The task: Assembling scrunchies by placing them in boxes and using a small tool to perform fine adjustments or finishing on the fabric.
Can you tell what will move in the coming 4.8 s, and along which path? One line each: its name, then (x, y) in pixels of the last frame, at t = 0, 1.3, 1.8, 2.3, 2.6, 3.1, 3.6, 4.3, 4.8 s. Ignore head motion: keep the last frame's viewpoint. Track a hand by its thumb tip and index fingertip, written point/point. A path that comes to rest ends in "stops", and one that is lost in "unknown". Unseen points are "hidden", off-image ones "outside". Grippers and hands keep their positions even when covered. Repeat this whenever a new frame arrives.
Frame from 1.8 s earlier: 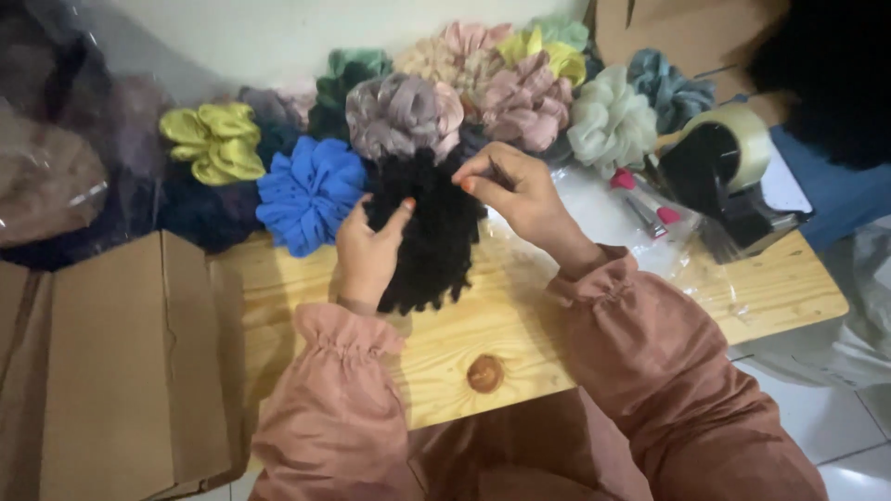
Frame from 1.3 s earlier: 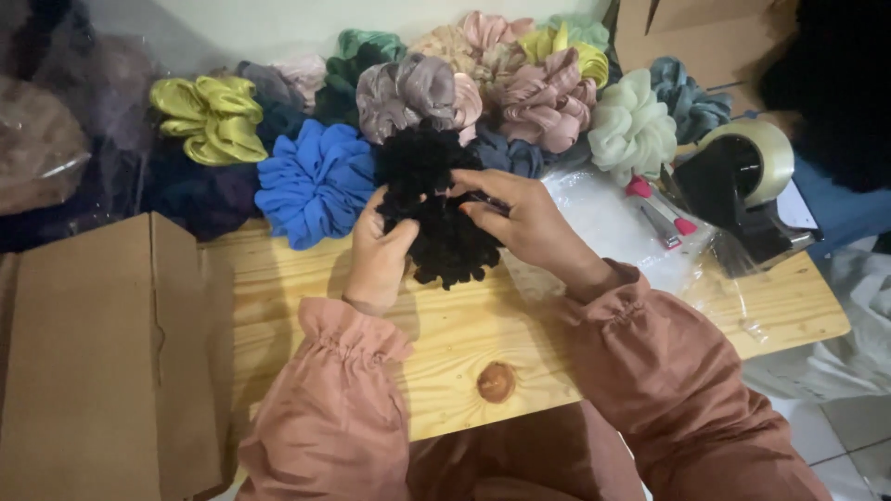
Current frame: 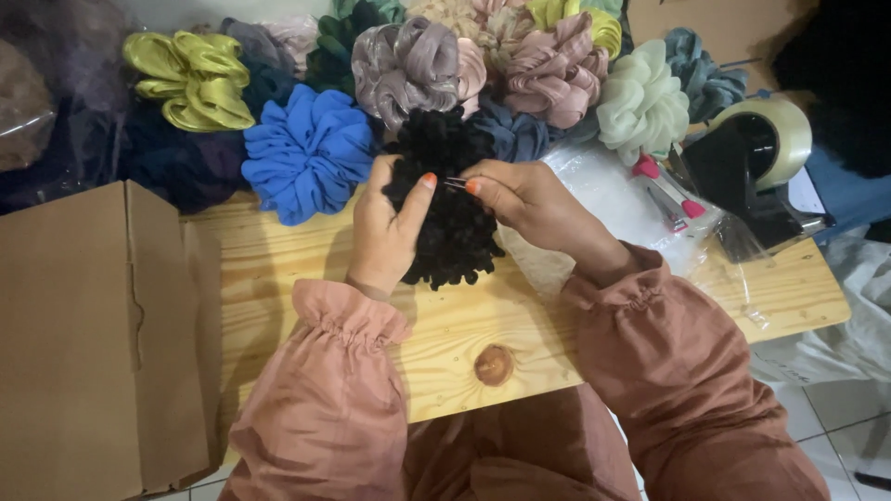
small metal tool: (458, 182) (455, 187) (460, 184) (464, 184) (459, 215) (464, 189) (469, 181) stops
left hand: (427, 175)/(414, 169) (432, 194)/(410, 167) (422, 189)/(392, 157) (431, 195)/(403, 150) (422, 176)/(407, 173) (414, 187)/(395, 167) (414, 201)/(397, 173) (418, 198)/(396, 171) (431, 208)/(426, 183)
right hand: (473, 180)/(453, 188) (468, 183)/(451, 184) (471, 183)/(453, 180) (477, 184)/(457, 166) (470, 211)/(447, 187) (473, 187)/(456, 182) (480, 180)/(463, 174) stops

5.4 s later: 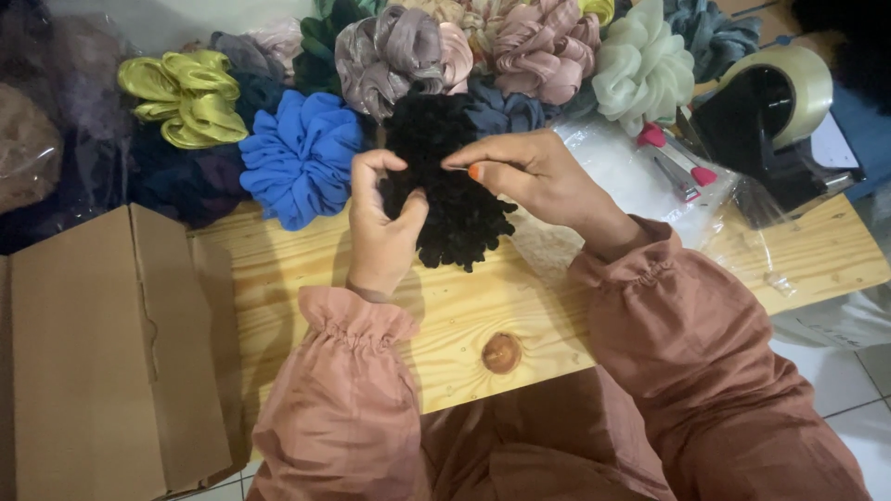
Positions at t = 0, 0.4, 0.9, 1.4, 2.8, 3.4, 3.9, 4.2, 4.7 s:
black ruffled scrunchie: (440, 181) (436, 171) (431, 166) (435, 169) (429, 165) (435, 169) (423, 166) (431, 167) (423, 156)
small metal tool: (461, 168) (466, 165) (456, 173) (467, 159) (460, 170) (462, 162) (467, 150) (459, 167) (458, 170)
left hand: (417, 189)/(397, 169) (418, 191)/(406, 176) (429, 177)/(397, 187) (407, 188)/(390, 170) (434, 194)/(413, 191) (433, 194)/(415, 191) (408, 181)/(395, 145) (422, 177)/(407, 179) (409, 182)/(391, 179)
right hand: (473, 169)/(450, 164) (473, 168)/(450, 157) (467, 174)/(441, 168) (478, 163)/(454, 153) (472, 175)/(446, 169) (473, 163)/(451, 160) (479, 153)/(452, 143) (471, 167)/(446, 163) (464, 167)/(442, 162)

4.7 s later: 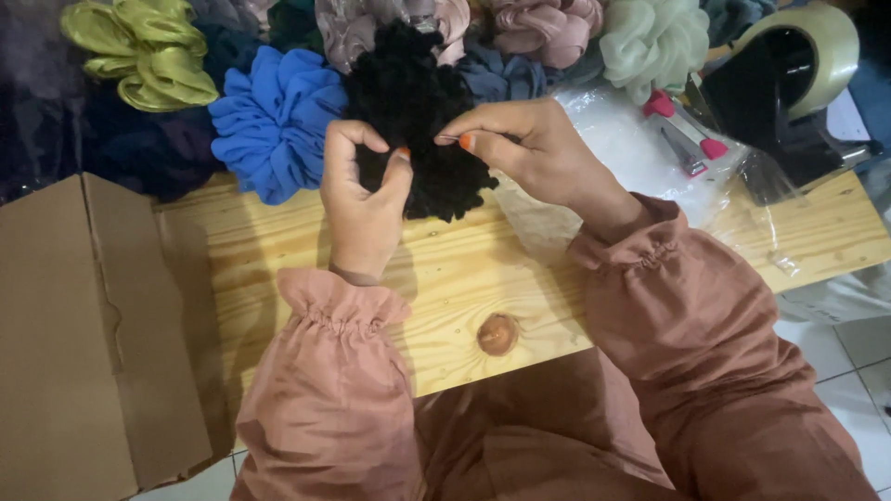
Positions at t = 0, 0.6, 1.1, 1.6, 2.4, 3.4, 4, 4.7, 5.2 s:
black ruffled scrunchie: (415, 122) (421, 130) (428, 131) (430, 141) stops
small metal tool: (454, 138) (444, 159) (458, 123) (455, 124) (456, 150) (454, 126) (461, 115) (453, 138) (451, 136)
left hand: (400, 152)/(380, 148) (411, 150)/(388, 148) (417, 176)/(407, 165) (420, 180)/(409, 177) (407, 173)/(400, 157) (418, 165)/(399, 142) (416, 163)/(434, 118) (424, 169)/(430, 108) (418, 163)/(421, 109)
right hand: (461, 134)/(437, 129) (459, 149)/(430, 132) (465, 128)/(437, 110) (473, 129)/(443, 118) (466, 151)/(439, 136) (466, 132)/(442, 112) (476, 117)/(455, 93) (464, 140)/(443, 126) (462, 135)/(440, 125)

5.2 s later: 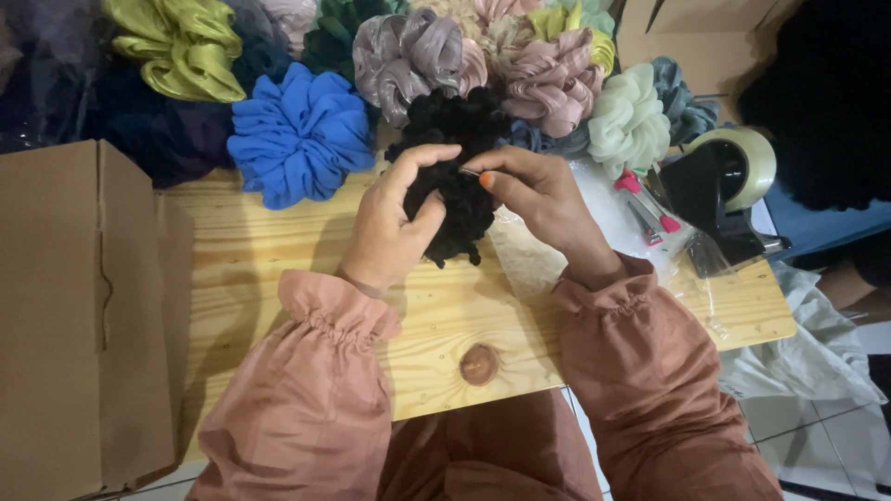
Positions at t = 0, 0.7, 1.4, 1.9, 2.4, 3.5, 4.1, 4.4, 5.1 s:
black ruffled scrunchie: (450, 175) (446, 181) (445, 172) (447, 174) (448, 174) (442, 177) (434, 184) (446, 184) (443, 191)
small metal tool: (472, 173) (473, 197) (477, 192) (476, 179) (473, 187) (480, 175) (476, 184) (487, 190) (486, 183)
left hand: (438, 191)/(454, 144) (431, 172)/(422, 165) (449, 194)/(445, 150) (453, 186)/(451, 168) (445, 178)/(435, 158) (430, 177)/(428, 156) (434, 176)/(411, 176) (429, 175)/(402, 155) (429, 174)/(405, 192)
right hand: (482, 174)/(464, 162) (489, 197)/(463, 187) (483, 195)/(461, 183) (483, 184)/(464, 176) (482, 190)/(465, 178) (488, 180)/(465, 168) (487, 188)/(469, 179) (492, 189)/(472, 180) (498, 186)/(474, 170)

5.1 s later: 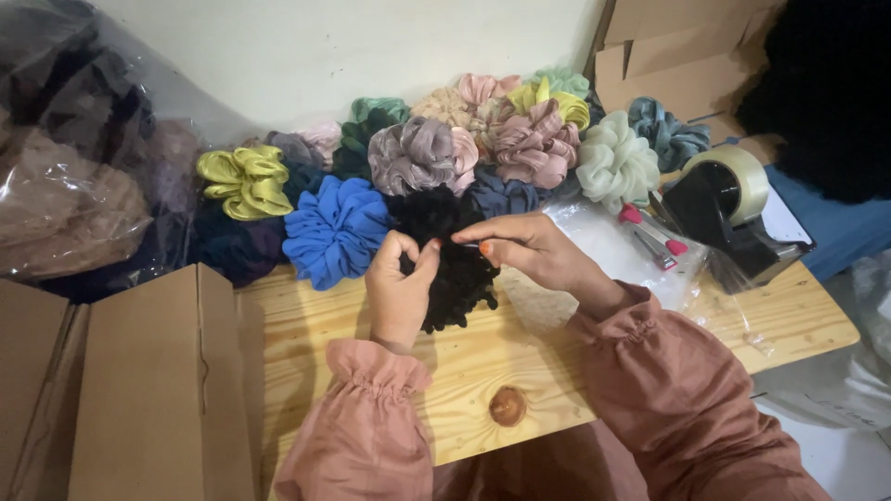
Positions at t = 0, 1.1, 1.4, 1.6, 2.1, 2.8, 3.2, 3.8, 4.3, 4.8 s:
small metal tool: (472, 245) (470, 236) (468, 252) (465, 242) (469, 240) (471, 243) (480, 237) (476, 235) (468, 261) (482, 228)
left hand: (434, 243)/(416, 261) (444, 254)/(428, 240) (438, 250)/(422, 237) (446, 255)/(430, 238) (430, 249)/(413, 231) (433, 245)/(426, 248) (447, 256)/(427, 251) (436, 258)/(415, 244) (439, 244)/(415, 212) (444, 255)/(431, 223)
right hand: (483, 246)/(460, 237) (485, 238)/(462, 225) (479, 246)/(457, 239) (481, 243)/(459, 235) (478, 239)/(459, 235) (480, 244)/(459, 240) (487, 233)/(464, 226) (483, 229)/(464, 227) (485, 255)/(460, 247) (491, 229)/(466, 222)

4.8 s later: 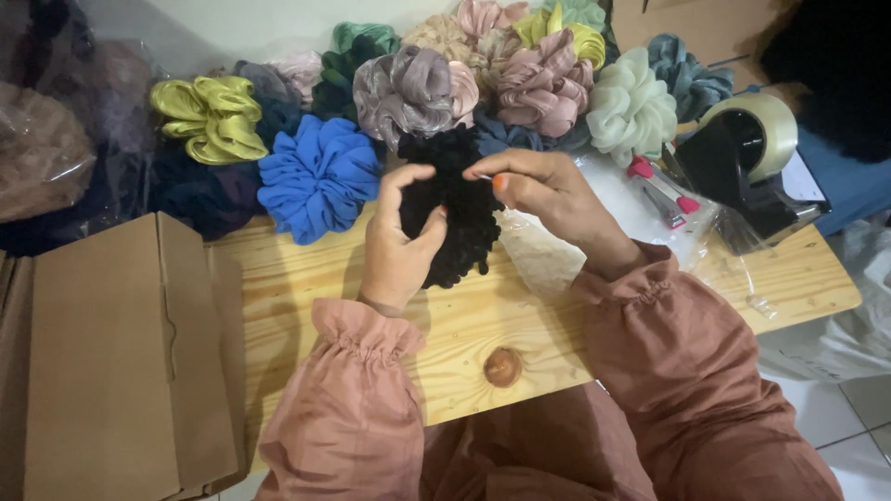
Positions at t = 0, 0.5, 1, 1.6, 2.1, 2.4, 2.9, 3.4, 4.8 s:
small metal tool: (486, 178) (474, 188) (470, 183) (468, 193) (471, 195) (469, 193) (473, 202) (474, 193) (469, 189)
left hand: (441, 209)/(427, 172) (444, 226)/(435, 208) (428, 192)/(410, 222) (428, 203)/(397, 192) (427, 207)/(413, 182) (415, 221)/(421, 192) (421, 205)/(428, 204) (456, 226)/(439, 213) (428, 205)/(410, 177)
right hand: (496, 179)/(467, 171) (487, 187)/(462, 184) (481, 183)/(458, 174) (478, 192)/(454, 186) (482, 194)/(458, 182) (482, 191)/(459, 186) (479, 201)/(456, 192) (480, 190)/(465, 185) (480, 194)/(459, 178)

